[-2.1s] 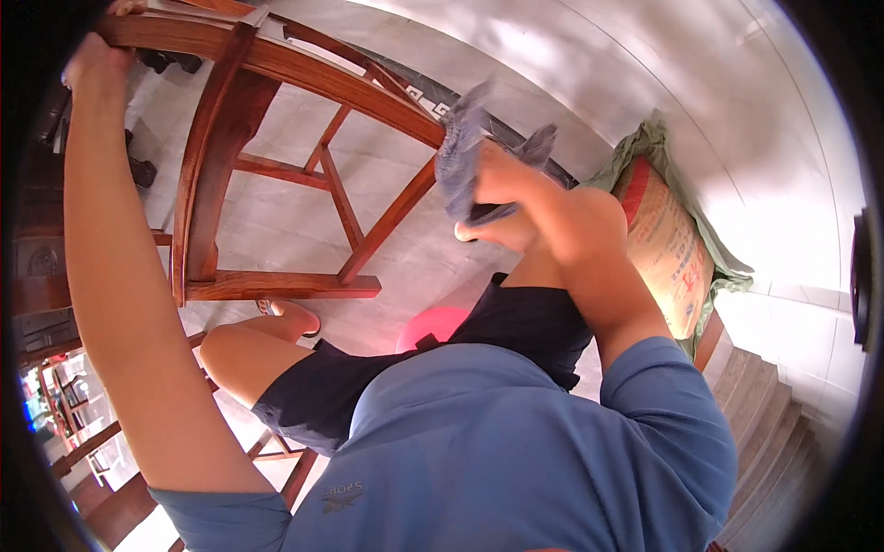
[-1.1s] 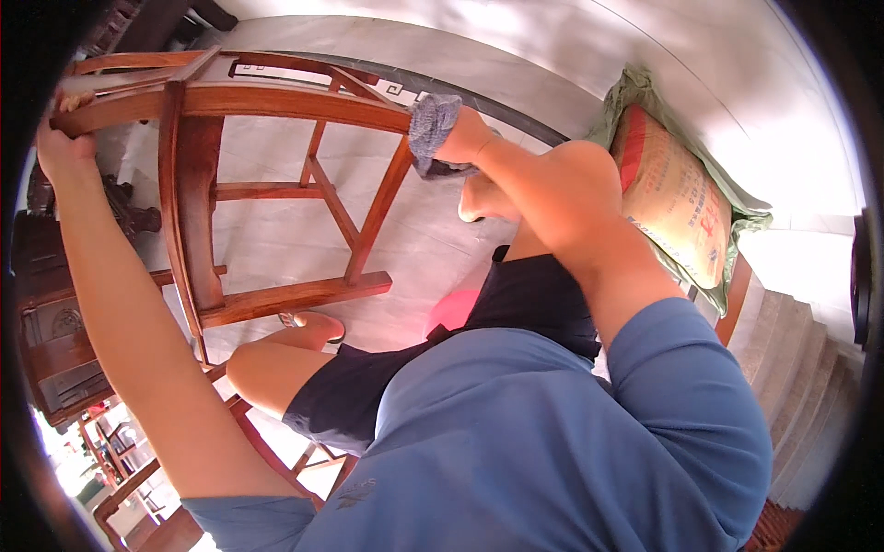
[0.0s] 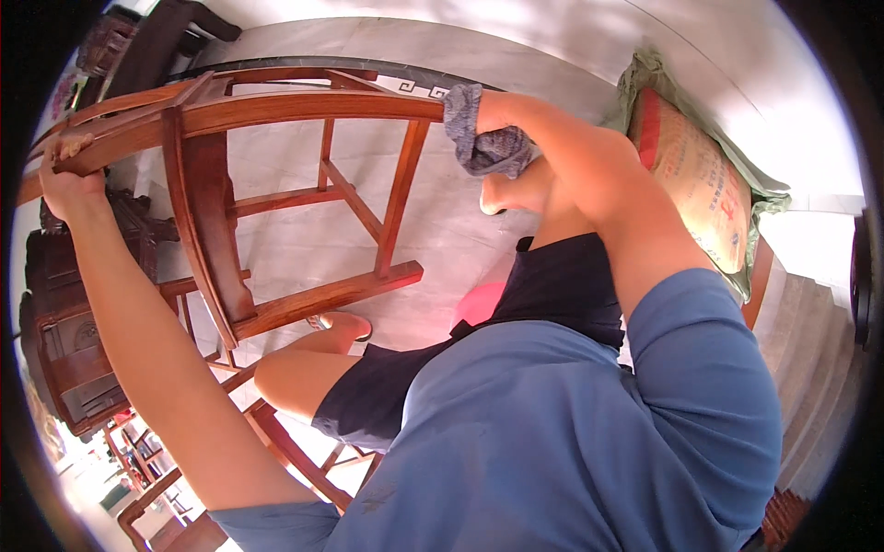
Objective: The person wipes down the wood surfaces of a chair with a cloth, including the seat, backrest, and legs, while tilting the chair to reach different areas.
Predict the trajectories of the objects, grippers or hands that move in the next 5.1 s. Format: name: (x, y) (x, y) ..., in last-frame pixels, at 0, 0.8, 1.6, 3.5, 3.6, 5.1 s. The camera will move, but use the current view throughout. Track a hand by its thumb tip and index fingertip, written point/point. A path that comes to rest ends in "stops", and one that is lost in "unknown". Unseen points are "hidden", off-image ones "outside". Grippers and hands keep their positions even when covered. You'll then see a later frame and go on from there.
reddish wooden chair: (204, 179) (233, 171) (231, 179) (230, 172) (231, 169) (224, 133)
blue-gray cloth: (479, 132) (398, 76) (311, 127) (308, 162) (313, 163) (273, 111)
left hand: (56, 147)/(61, 144) (67, 129)/(76, 128) (69, 117)/(78, 113) (164, 108)/(186, 114) (160, 111)/(183, 116) (192, 77)/(198, 115)
right hand: (459, 138)/(456, 130) (381, 100)/(362, 56) (281, 162)/(265, 132) (284, 187)/(274, 172) (284, 190)/(273, 176) (242, 134)/(235, 120)

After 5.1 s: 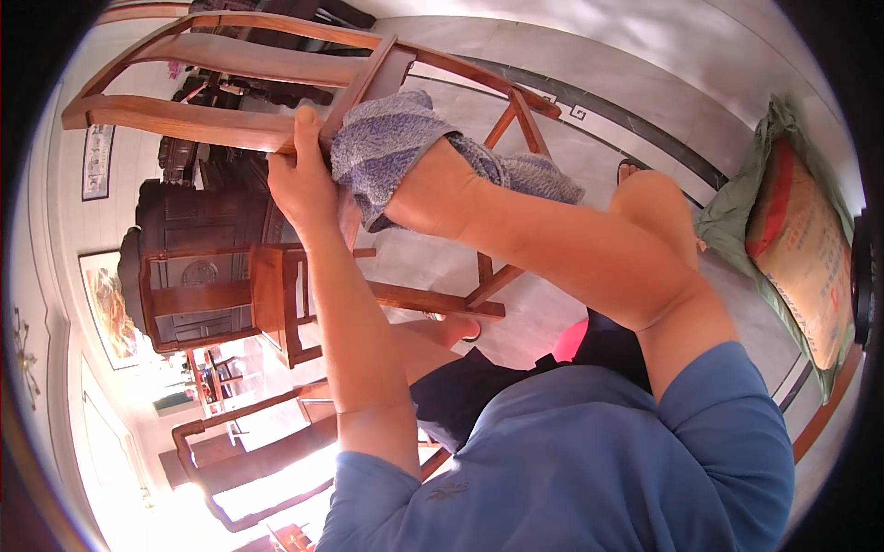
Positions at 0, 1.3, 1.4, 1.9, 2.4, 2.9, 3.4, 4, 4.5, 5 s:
reddish wooden chair: (348, 159) (363, 175) (354, 189) (362, 219) (357, 217) (391, 186) (350, 227) stops
blue-gray cloth: (394, 152) (401, 201) (412, 201) (451, 216) (393, 211) (414, 203) (428, 211) (453, 203) (436, 229) (406, 225)
left hand: (308, 110)/(322, 136) (331, 197)/(297, 183) (320, 204)/(309, 184) (333, 280)/(342, 277) (341, 277)/(358, 277) (336, 276)/(346, 271) (364, 271)/(338, 257) (371, 270)/(344, 260) (370, 264)/(345, 257) (368, 262)/(342, 256)
right hand: (364, 173)/(357, 157) (374, 214)/(365, 198) (385, 213)/(374, 194) (430, 213)/(413, 203) (352, 223)/(350, 174) (382, 210)/(378, 199) (394, 209)/(387, 180) (425, 198)/(410, 172) (411, 228)/(395, 206) (385, 227)/(376, 224)

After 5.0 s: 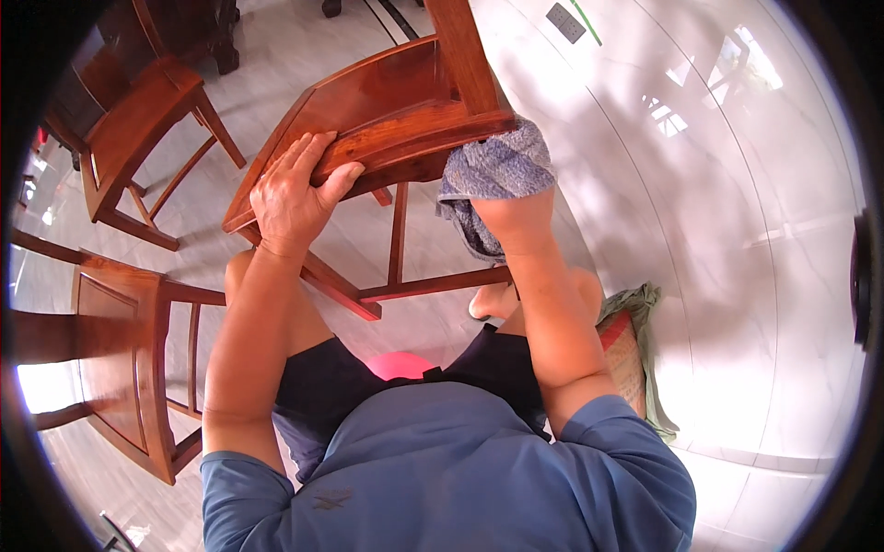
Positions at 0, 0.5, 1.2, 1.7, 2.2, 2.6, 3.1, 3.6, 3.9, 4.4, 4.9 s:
reddish wooden chair: (387, 121) (399, 117) (390, 120) (395, 121) (396, 123) (393, 115) (402, 120) (411, 118) (413, 116) (429, 113) (419, 120)
blue-gray cloth: (495, 177) (501, 173) (501, 179) (508, 191) (506, 197) (509, 175) (514, 185) (538, 195) (570, 209) (330, 186) (499, 159)
left hand: (360, 164)/(324, 134) (369, 152)/(333, 125) (376, 149)/(339, 121) (375, 150)/(337, 123) (383, 157)/(345, 120) (377, 159)/(341, 117) (375, 175)/(354, 119) (319, 192)/(311, 125) (325, 186)/(320, 122) (312, 163)/(326, 118) (321, 168)/(320, 120)
right hand: (462, 158)/(467, 150) (482, 153)/(482, 146) (479, 153)/(480, 137) (483, 161)/(481, 145) (477, 173)/(488, 150) (480, 147)/(486, 137) (486, 164)/(495, 150) (542, 164)/(551, 146) (581, 179)/(586, 165) (314, 203)/(305, 182) (484, 141)/(482, 125)

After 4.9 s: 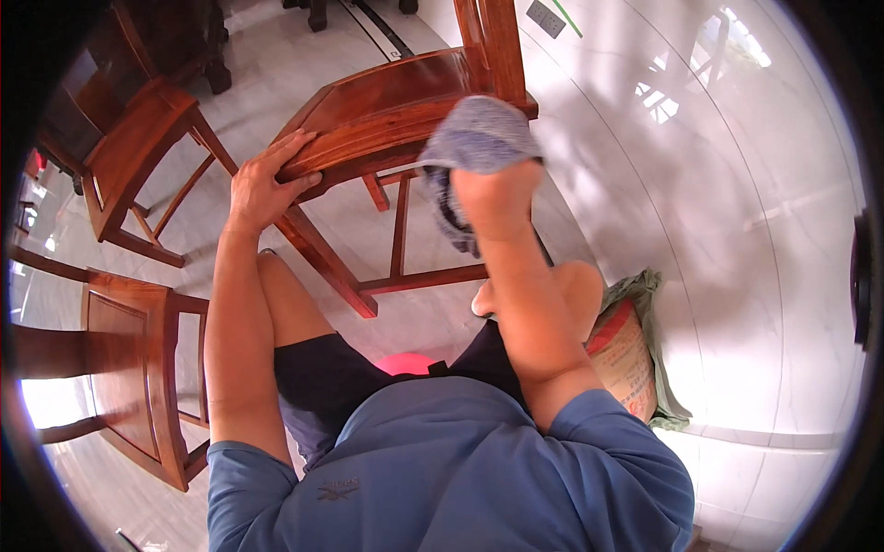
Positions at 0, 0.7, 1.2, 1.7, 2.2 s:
reddish wooden chair: (403, 124) (398, 118) (438, 118) (471, 126) (448, 106)
blue-gray cloth: (477, 152) (491, 145) (500, 159) (486, 171) (447, 158)
left hand: (314, 177)/(310, 132) (302, 169)/(291, 139) (511, 66)/(490, 54) (516, 90)/(491, 88) (473, 12)/(446, 6)
right hand: (461, 137)/(457, 121) (474, 135)/(480, 117) (499, 146)/(508, 124) (466, 170)/(477, 154) (447, 165)/(456, 164)

